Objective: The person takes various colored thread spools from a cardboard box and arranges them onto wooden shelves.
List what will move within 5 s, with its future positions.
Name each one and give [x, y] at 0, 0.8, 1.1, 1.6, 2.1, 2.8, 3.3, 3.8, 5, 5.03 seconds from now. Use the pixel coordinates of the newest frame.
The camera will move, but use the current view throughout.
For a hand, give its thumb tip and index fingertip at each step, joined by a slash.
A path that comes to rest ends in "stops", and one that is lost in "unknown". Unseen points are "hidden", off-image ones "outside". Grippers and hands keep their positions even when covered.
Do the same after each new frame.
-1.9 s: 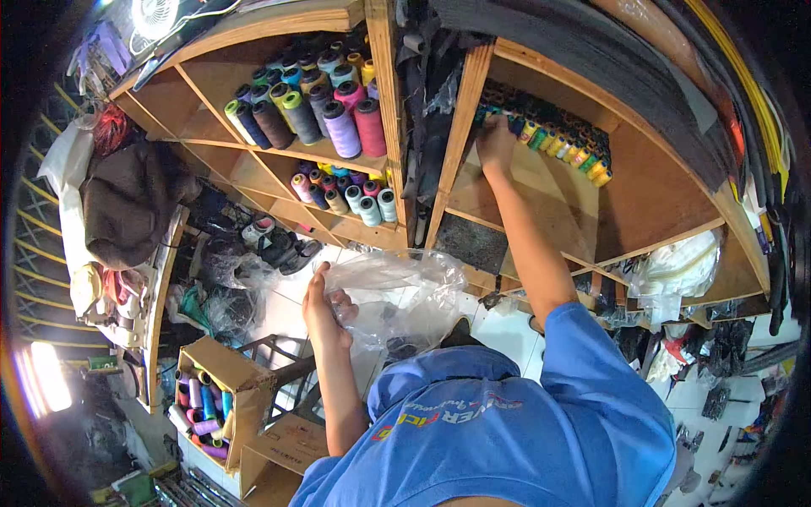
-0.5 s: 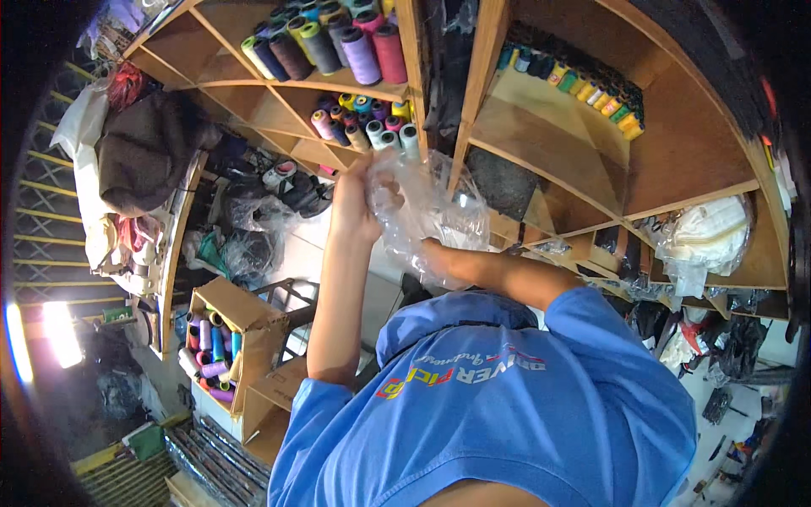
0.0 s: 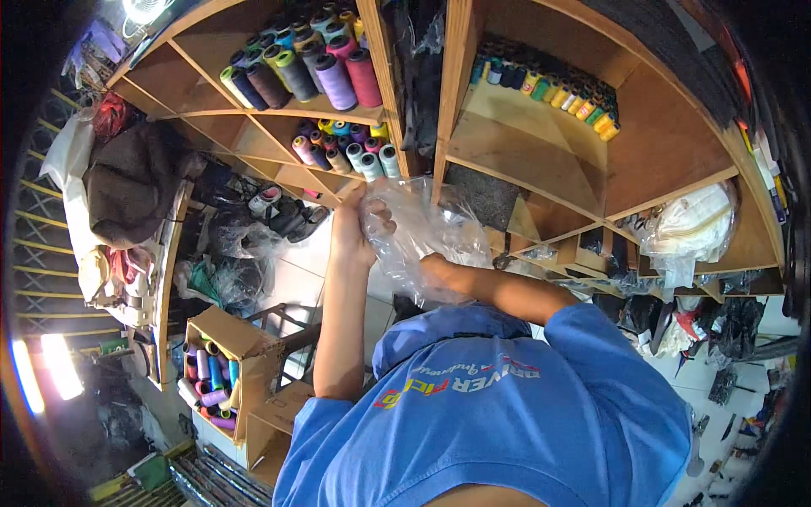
clear plastic bag: [424, 241] [424, 250] [417, 263] [414, 260] [420, 259] [430, 265] [438, 246] [428, 262] stops
small dark thread spool: hidden [497, 102] [499, 73] [495, 73] hidden hidden hidden hidden hidden hidden
small dark teal thread spool: hidden hidden hidden hidden hidden hidden [478, 175] [497, 82] [509, 80] [507, 80]
left hand: [359, 180]/[382, 173] [346, 219]/[361, 210] [339, 230]/[353, 221] [336, 231]/[349, 221] [344, 221]/[361, 209] [358, 224]/[377, 212] [345, 223]/[364, 214] [341, 237]/[358, 227] stops
right hand: [415, 282]/[407, 276] [512, 94]/[504, 86] [500, 68]/[498, 58] [496, 65]/[494, 58] [435, 241]/[426, 243] [403, 298]/[398, 295] [484, 174]/[468, 157] [492, 80]/[497, 72] [513, 66]/[506, 67] [513, 68]/[505, 69]

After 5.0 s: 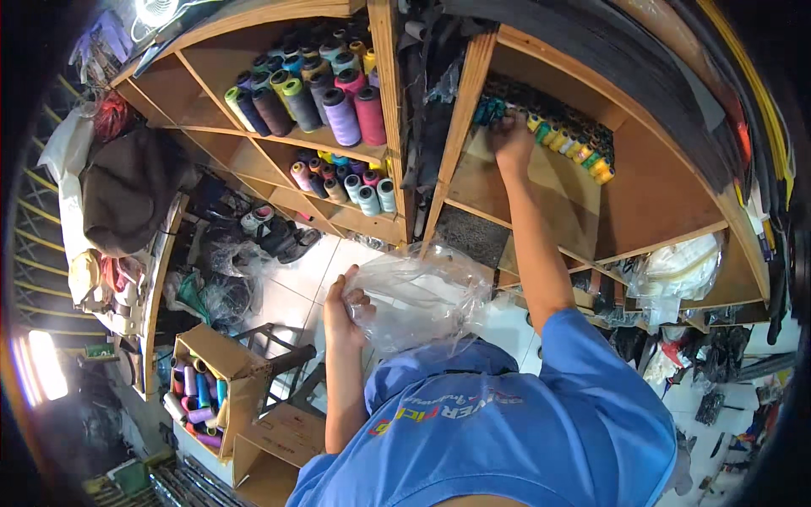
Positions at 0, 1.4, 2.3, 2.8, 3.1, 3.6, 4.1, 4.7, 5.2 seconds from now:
clear plastic bag: [418, 299] [428, 295] [471, 295] [517, 234] [521, 233] [510, 220] hidden hidden hidden
left hand: [338, 272]/[353, 262] [367, 253]/[378, 250] [465, 296]/[462, 277] [417, 294]/[411, 285] [389, 315]/[387, 306] [363, 339]/[359, 327] [274, 411]/[269, 403] [195, 393]/[189, 396] [206, 392]/[196, 393]
right hand: [512, 108]/[505, 108] [455, 275]/[451, 262] [481, 297]/[472, 290] [533, 206]/[543, 187] [541, 193]/[552, 180] [478, 251]/[489, 227] [302, 365]/[290, 352] [275, 327]/[269, 319] [251, 283]/[250, 277]

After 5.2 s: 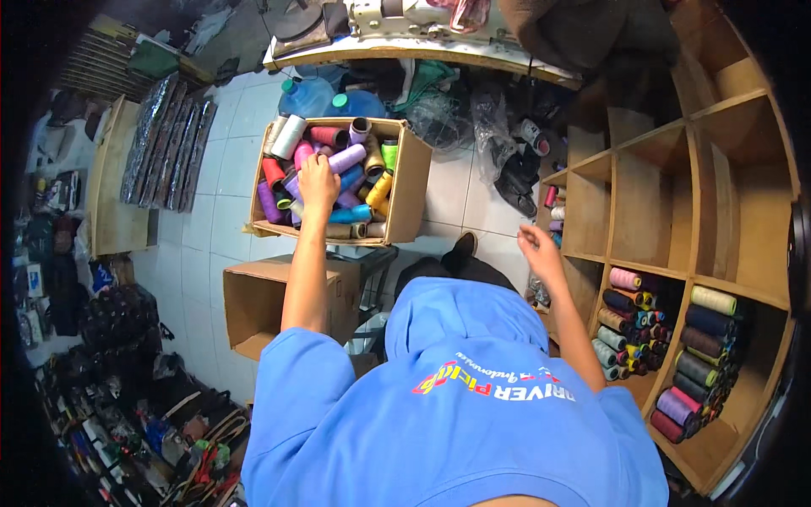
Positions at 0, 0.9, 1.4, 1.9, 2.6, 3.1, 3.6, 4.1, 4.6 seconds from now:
lavender thread spool: [345, 158] [481, 170] [546, 190] [570, 209] [561, 221] [535, 257] [542, 255] [522, 235] [509, 246]
left hand: [333, 170]/[325, 156] [454, 196]/[446, 144] [518, 210]/[528, 165] [533, 227]/[560, 195] [530, 229]/[546, 187] [511, 251]/[527, 218] [378, 140]/[377, 125] [336, 173]/[335, 168] [342, 168]/[340, 168]
right hand: [518, 236]/[519, 226] [479, 188]/[484, 166] [603, 233]/[612, 228] [578, 218]/[591, 207] [590, 269]/[596, 260] [564, 288]/[563, 272] [572, 282]/[570, 269] [555, 255]/[556, 243] [540, 264]/[544, 253]

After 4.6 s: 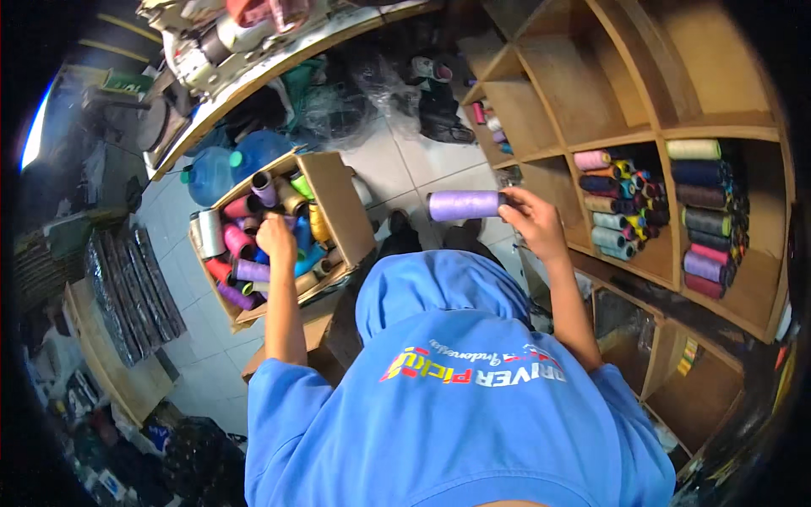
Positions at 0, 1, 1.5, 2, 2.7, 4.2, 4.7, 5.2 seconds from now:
lavender thread spool: [464, 204] [517, 165] [563, 106] [568, 127] [579, 100] [564, 98] stops
royal blue thread spool: [286, 224] [408, 123] [467, 150] [462, 160] [456, 146] [569, 88] [568, 88] [534, 84]
left hand: [276, 217]/[275, 218] [405, 146]/[373, 121] [466, 156]/[459, 149] [459, 170]/[455, 166] [454, 160]/[454, 159] [471, 168]/[453, 143] [469, 171]/[449, 148] [421, 161]/[424, 152]
right hand: [503, 206]/[501, 191] [539, 163]/[543, 156] [569, 104]/[577, 104] [572, 115]/[583, 119] [581, 90]/[589, 94] [571, 78]/[585, 83] [577, 81]/[589, 85] [444, 161]/[438, 155]

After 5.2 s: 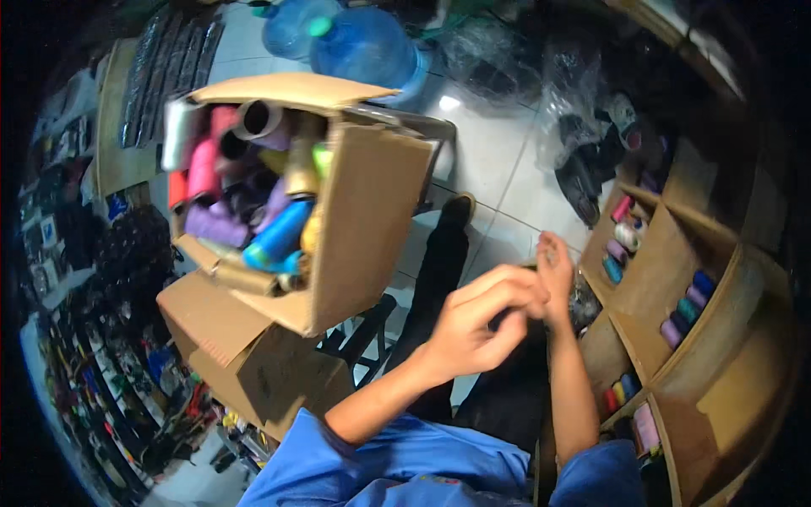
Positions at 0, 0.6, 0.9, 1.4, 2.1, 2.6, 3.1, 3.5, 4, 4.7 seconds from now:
sky blue thread spool with green core: [279, 234] [279, 234] [266, 244] [164, 211] [546, 155] [612, 202] [620, 214] [624, 213] [608, 201] [597, 195]
lavender thread spool: [262, 124] [262, 124] [260, 135] [360, 147] [623, 226] [650, 275] [647, 299] [668, 310] [654, 299] [654, 286]
left hand: [516, 309]/[534, 305] [297, 249]/[270, 217] [285, 260]/[255, 228] [215, 241]/[226, 198] [595, 234]/[568, 170] [629, 281]/[607, 199] [620, 294]/[617, 214] [625, 292]/[617, 212] [609, 277]/[599, 202] [599, 269]/[590, 203]
right hand: [543, 245]/[544, 231] [331, 134]/[316, 82] [291, 133]/[256, 99] [438, 178]/[465, 97] [605, 308]/[655, 259] [649, 277]/[640, 264] [640, 279]/[646, 260] [651, 299]/[658, 286] [697, 299]/[681, 288] [646, 288]/[653, 264]

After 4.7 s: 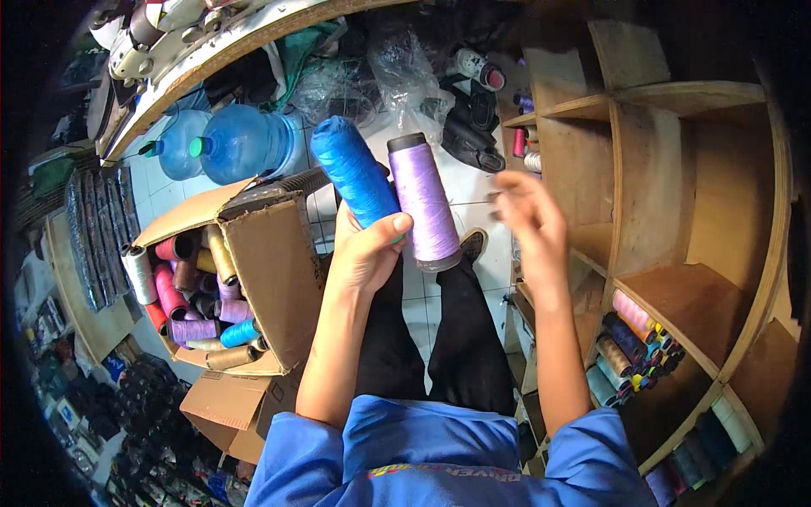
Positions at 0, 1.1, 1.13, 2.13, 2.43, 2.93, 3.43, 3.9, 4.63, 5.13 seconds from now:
sky blue thread spool with green core: [356, 175] [483, 196] [486, 199] [469, 202] [482, 206] [540, 184] [623, 133] [630, 134] hidden hidden
lavender thread spool: [423, 203] [588, 154] [598, 151] [629, 141] [576, 128] [576, 128] [576, 128] [576, 128] hidden hidden
left hand: [408, 217]/[391, 174] [480, 217]/[476, 191] [481, 220]/[477, 194] [477, 217]/[469, 199] [477, 218]/[474, 199] [491, 224]/[483, 188] [478, 227]/[470, 184] [476, 225]/[467, 183] [452, 240]/[451, 214] [237, 327]/[223, 310]
right hand: [496, 200]/[499, 177] [607, 155]/[616, 156] [613, 151]/[624, 153] [650, 128]/[659, 131] [519, 179]/[517, 174] [560, 181]/[563, 167] [630, 124]/[644, 126] [637, 123]/[653, 115] [465, 203]/[465, 196] [225, 262]/[213, 258]

